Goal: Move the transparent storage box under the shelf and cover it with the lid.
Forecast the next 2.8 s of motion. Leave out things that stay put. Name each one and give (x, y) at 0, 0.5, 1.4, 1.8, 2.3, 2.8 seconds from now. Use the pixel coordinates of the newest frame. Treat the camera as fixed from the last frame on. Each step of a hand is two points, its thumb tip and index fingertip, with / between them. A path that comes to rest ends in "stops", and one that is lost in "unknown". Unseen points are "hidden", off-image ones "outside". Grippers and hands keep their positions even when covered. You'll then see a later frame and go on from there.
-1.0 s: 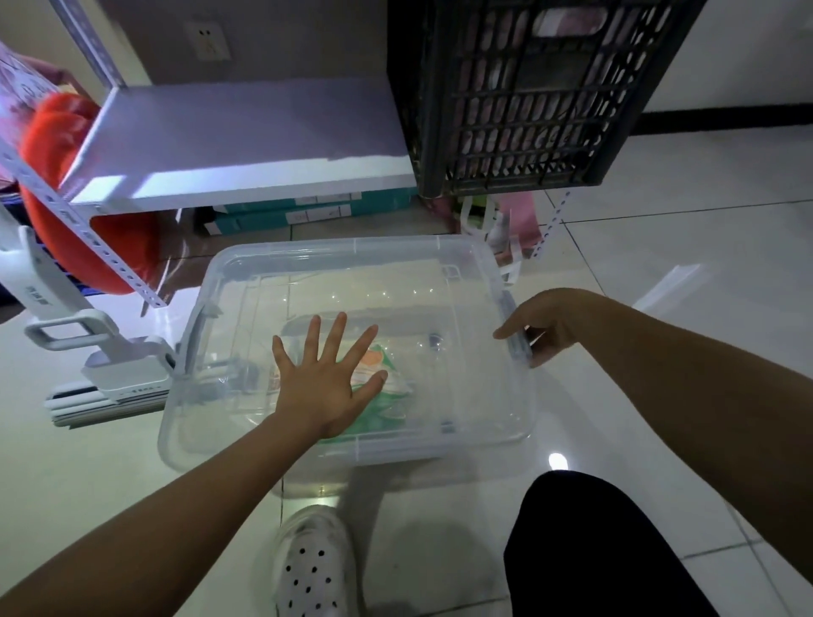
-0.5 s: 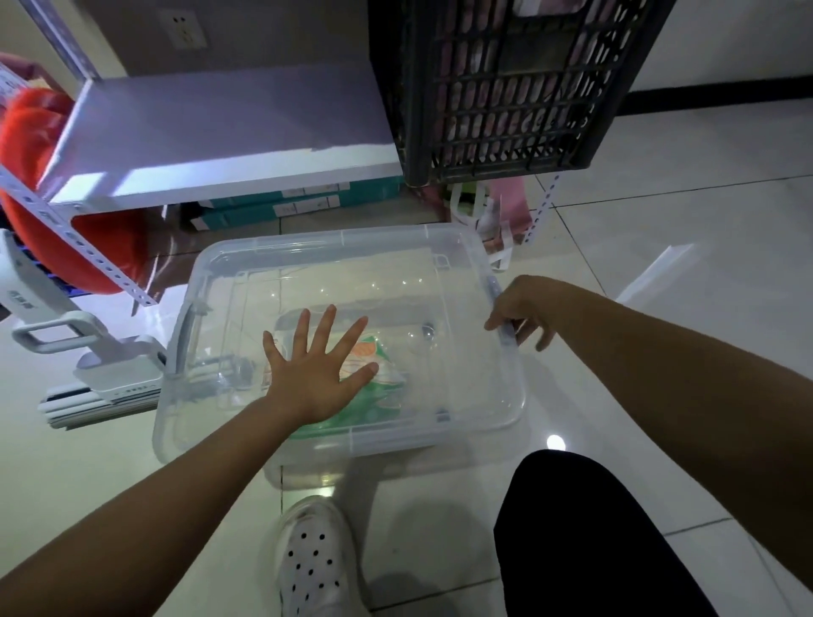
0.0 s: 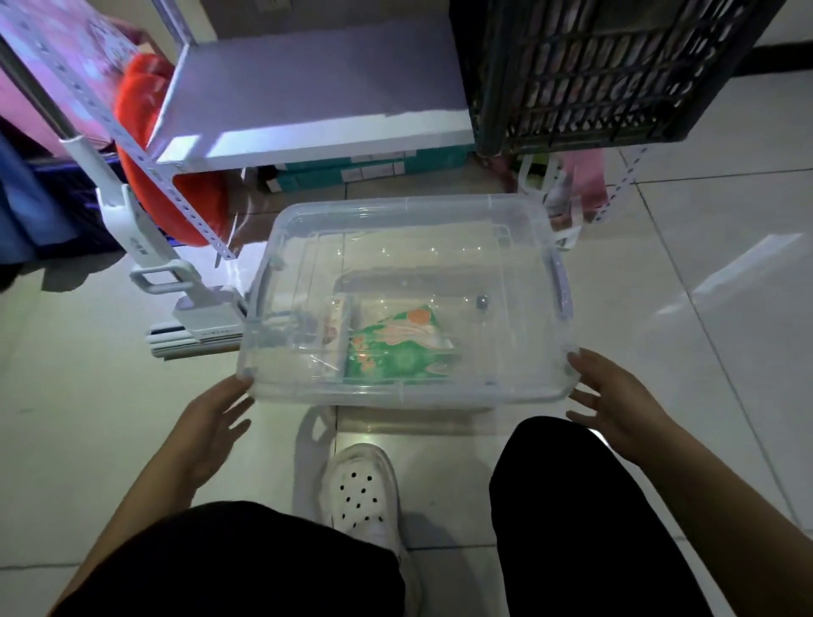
transparent lidded storage box: (406, 309) (398, 310) (280, 58) (265, 19) outside outside
left hand: (251, 383)/(261, 370) (220, 345)/(226, 328) (47, 98)/(64, 100) (110, 78)/(45, 12) outside outside
right hand: (567, 357)/(558, 351) (563, 314)/(554, 303) (474, 24)/(469, 13) (424, 64)/outside outside outside

